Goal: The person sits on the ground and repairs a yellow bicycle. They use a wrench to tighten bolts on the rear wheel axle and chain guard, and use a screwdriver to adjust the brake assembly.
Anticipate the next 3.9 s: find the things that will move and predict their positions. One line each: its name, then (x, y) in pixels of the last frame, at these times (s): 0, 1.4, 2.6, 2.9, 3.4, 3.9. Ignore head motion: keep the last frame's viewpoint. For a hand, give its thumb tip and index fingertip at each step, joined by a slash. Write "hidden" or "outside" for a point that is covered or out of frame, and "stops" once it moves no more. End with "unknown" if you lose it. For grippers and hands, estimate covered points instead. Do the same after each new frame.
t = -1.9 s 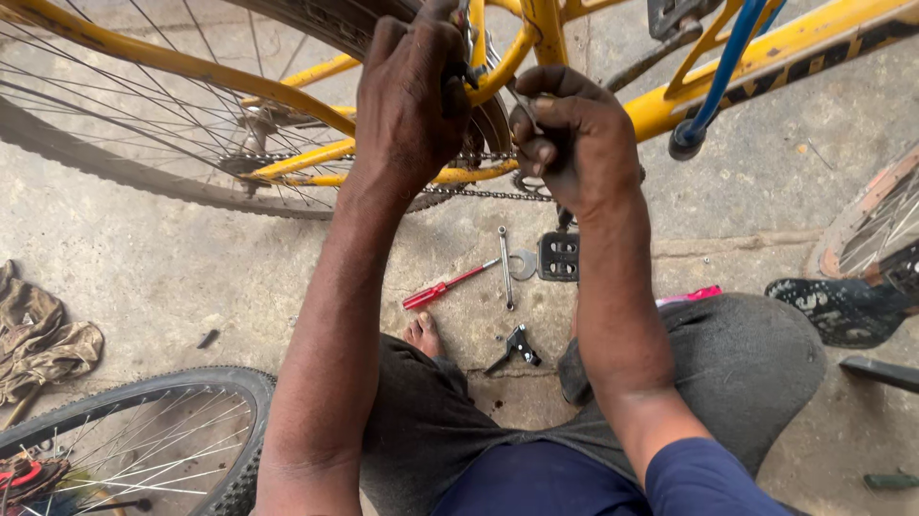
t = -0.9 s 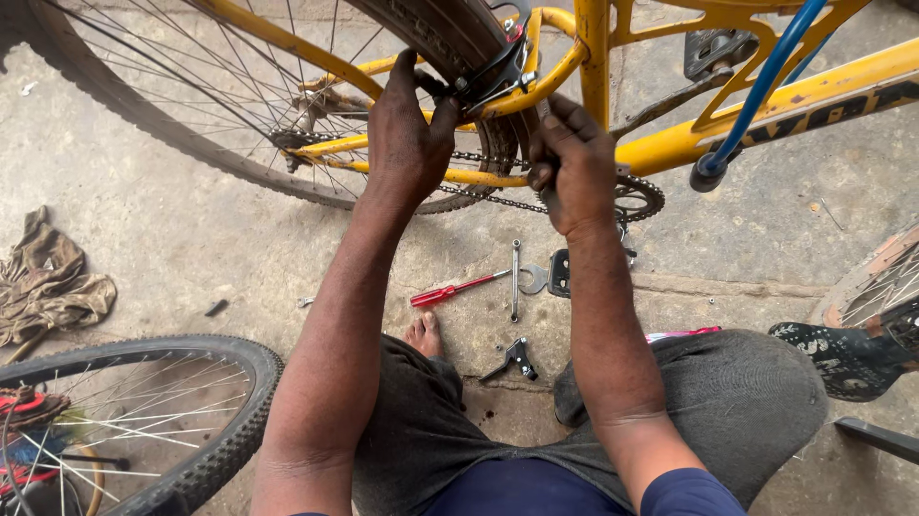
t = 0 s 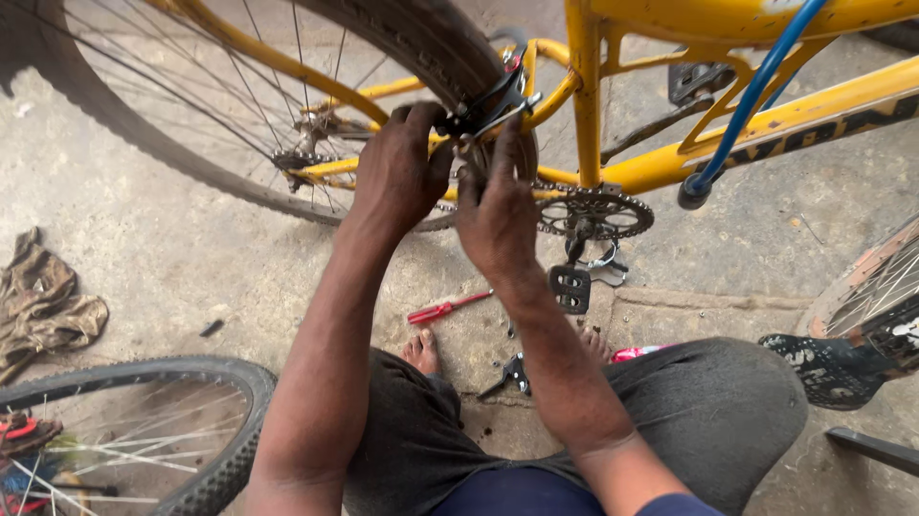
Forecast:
small silver open-end wrench: (474, 161) (515, 129) (503, 131) (482, 120) (474, 111) (480, 123)
left hand: (448, 143)/(439, 111) outside outside outside stops
right hand: (464, 167)/(522, 108) (507, 146)/(520, 84) (509, 128)/(509, 99) (479, 107)/(493, 70) (480, 101)/(486, 56) (486, 109)/(487, 63)

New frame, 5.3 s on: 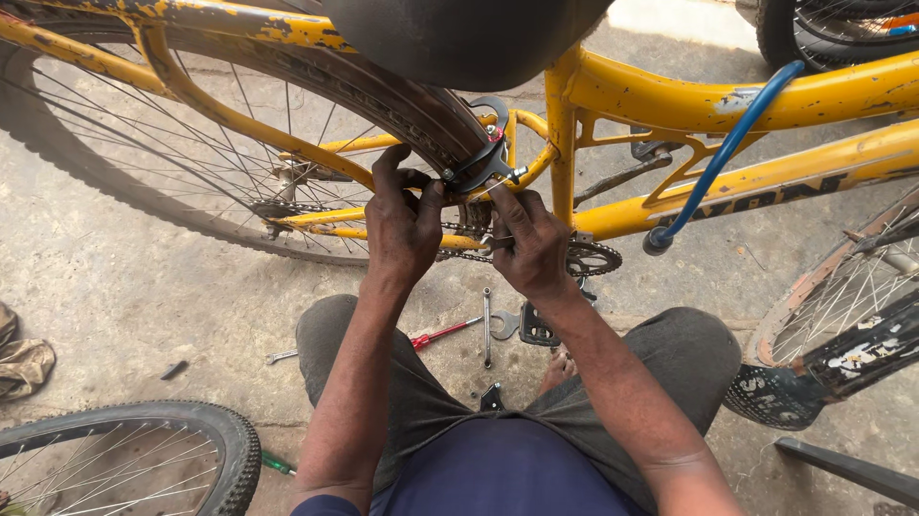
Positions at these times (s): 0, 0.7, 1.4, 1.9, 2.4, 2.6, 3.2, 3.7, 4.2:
small silver open-end wrench: (497, 236) (495, 237) (505, 247) (522, 212) (513, 215) (515, 208) (489, 236) (466, 233) (522, 262)
left hand: (434, 184)/(406, 149) (428, 182)/(409, 167) (465, 204)/(441, 175) (485, 205)/(444, 176) (482, 207)/(450, 182) (471, 209)/(448, 173) (469, 202)/(445, 178) (453, 216)/(442, 181) (423, 212)/(422, 186)
right hand: (496, 211)/(496, 179) (510, 226)/(496, 174) (501, 273)/(496, 248) (519, 230)/(529, 212) (509, 225)/(512, 218) (509, 225)/(510, 221) (475, 250)/(517, 191) (445, 239)/(518, 195) (499, 270)/(503, 232)

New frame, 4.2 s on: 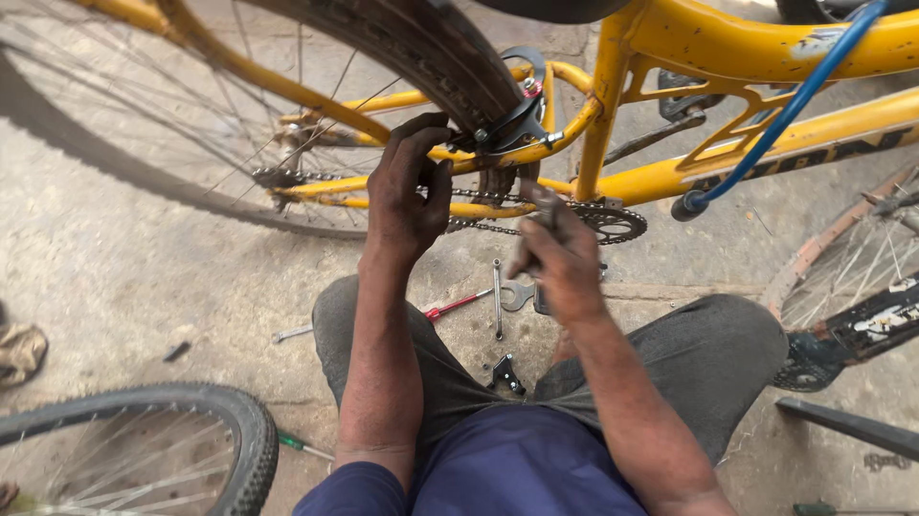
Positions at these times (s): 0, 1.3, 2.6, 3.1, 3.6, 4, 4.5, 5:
small silver open-end wrench: (546, 215) (660, 403) (564, 212) (549, 168) (544, 168) (563, 151) stops
left hand: (443, 162)/(443, 130) (457, 450)/(454, 437) (467, 147)/(516, 43) (473, 142)/(491, 71) (489, 103)/(485, 79) (476, 106)/(480, 84) (473, 114)/(486, 77) (472, 124)/(479, 95)
right hand: (523, 224)/(523, 185) (649, 412)/(635, 396) (570, 233)/(561, 217) (545, 161)/(539, 150) (542, 164)/(536, 155) (573, 154)/(556, 145) (570, 164)/(558, 146) (560, 147)/(544, 145)

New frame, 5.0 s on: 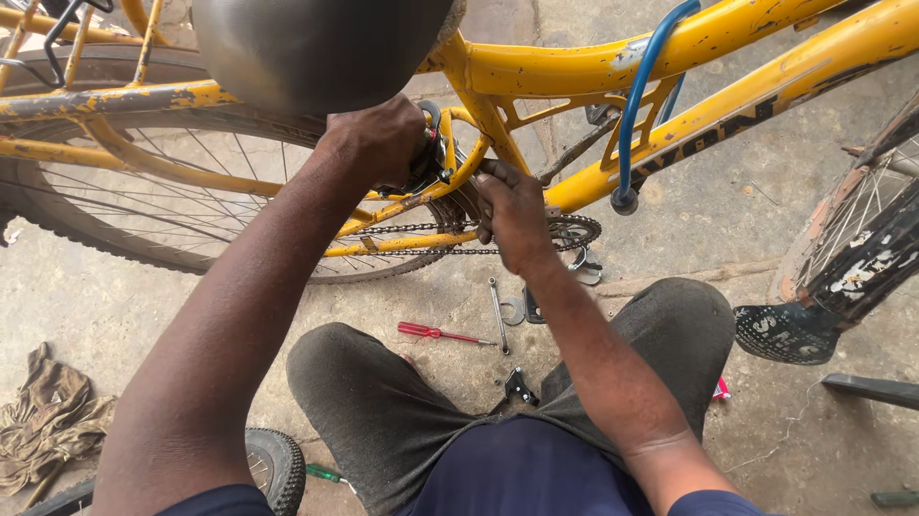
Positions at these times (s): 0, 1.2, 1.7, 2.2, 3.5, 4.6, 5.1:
small silver open-end wrench: (478, 178) (474, 190) (447, 194) (464, 214) (469, 182) (461, 183) (558, 111)
left hand: (396, 171)/(398, 143) (401, 129)/(395, 101) (400, 74)/(386, 47) (427, 80)/(414, 51) (446, 87)/(431, 58) (451, 90)/(436, 59) (455, 91)/(439, 60)
right hand: (479, 175)/(468, 174) (472, 191)/(459, 173) (436, 195)/(429, 182) (451, 224)/(446, 208) (437, 195)/(458, 172) (432, 162)/(450, 176) (525, 99)/(522, 115)

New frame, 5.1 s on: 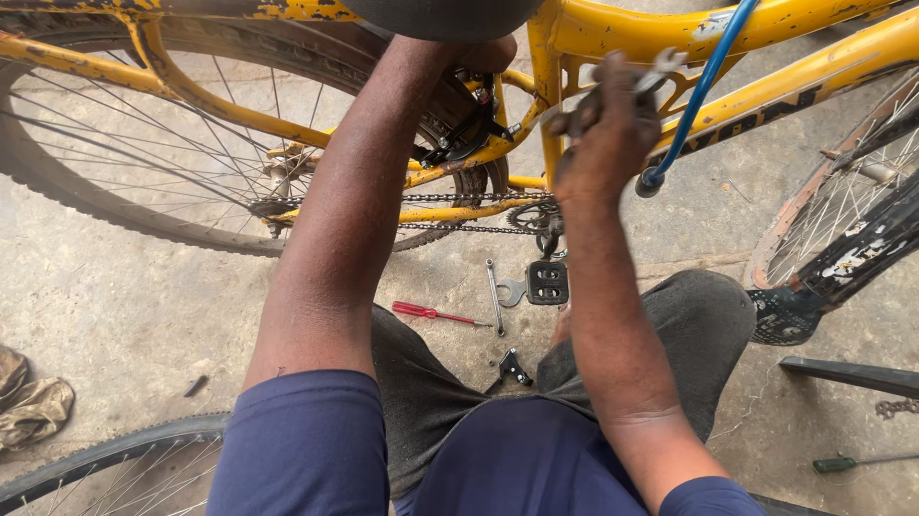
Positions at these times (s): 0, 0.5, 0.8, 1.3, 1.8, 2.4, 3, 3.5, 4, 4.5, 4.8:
small silver open-end wrench: (632, 86) (508, 221) (493, 275) (524, 250) (547, 221) (494, 192) (479, 175) (459, 167) (463, 171) (463, 181) (465, 186)
left hand: (510, 67)/(496, 36) (507, 71)/(492, 40) (507, 69)/(490, 38) (510, 63)/(492, 30) (517, 67)/(499, 33) (527, 69)/(509, 37) (528, 70)/(509, 37) (528, 56)/(515, 22) (426, 157)/(388, 116) (428, 158)/(409, 130) (433, 158)/(415, 136)
right hand: (602, 73)/(594, 89) (491, 231)/(484, 231) (476, 283)/(473, 276) (510, 263)/(497, 247) (531, 227)/(517, 213) (484, 189)/(490, 182) (468, 171)/(462, 170) (472, 180)/(471, 176) (460, 182)/(471, 175) (461, 190)/(470, 177) (468, 197)/(472, 179)

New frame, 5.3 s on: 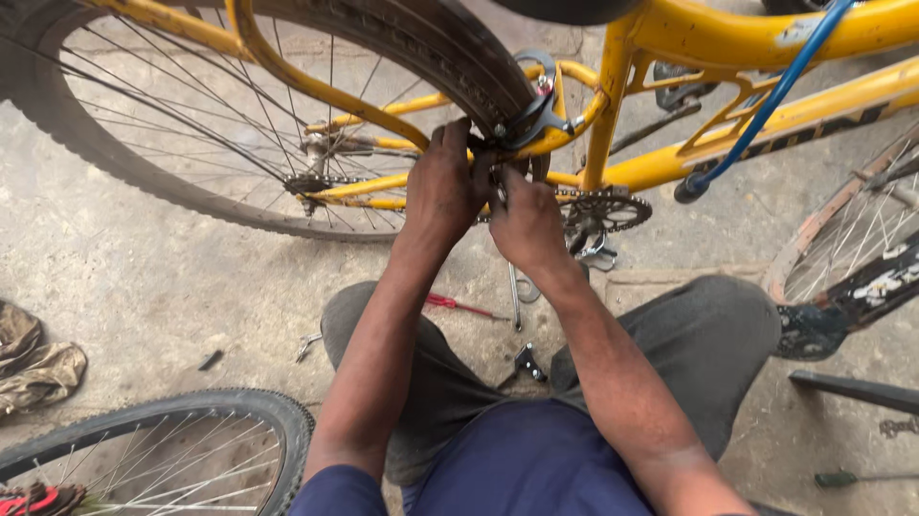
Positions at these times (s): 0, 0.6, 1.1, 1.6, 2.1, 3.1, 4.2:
small silver open-end wrench: (500, 189) (506, 254) (510, 291) (514, 293) (552, 195) hidden hidden
left hand: (489, 158)/(471, 123) (514, 155)/(514, 98) (465, 162)/(483, 101) (467, 143)/(503, 75) (466, 144)/(499, 70) (498, 164)/(511, 70) (468, 79)/(447, 78)
right hand: (496, 197)/(496, 182) (522, 311)/(519, 303) (521, 301)/(514, 292) (521, 298)/(511, 286) (561, 215)/(552, 199) (526, 66)/(520, 73) (518, 55)/(500, 36)

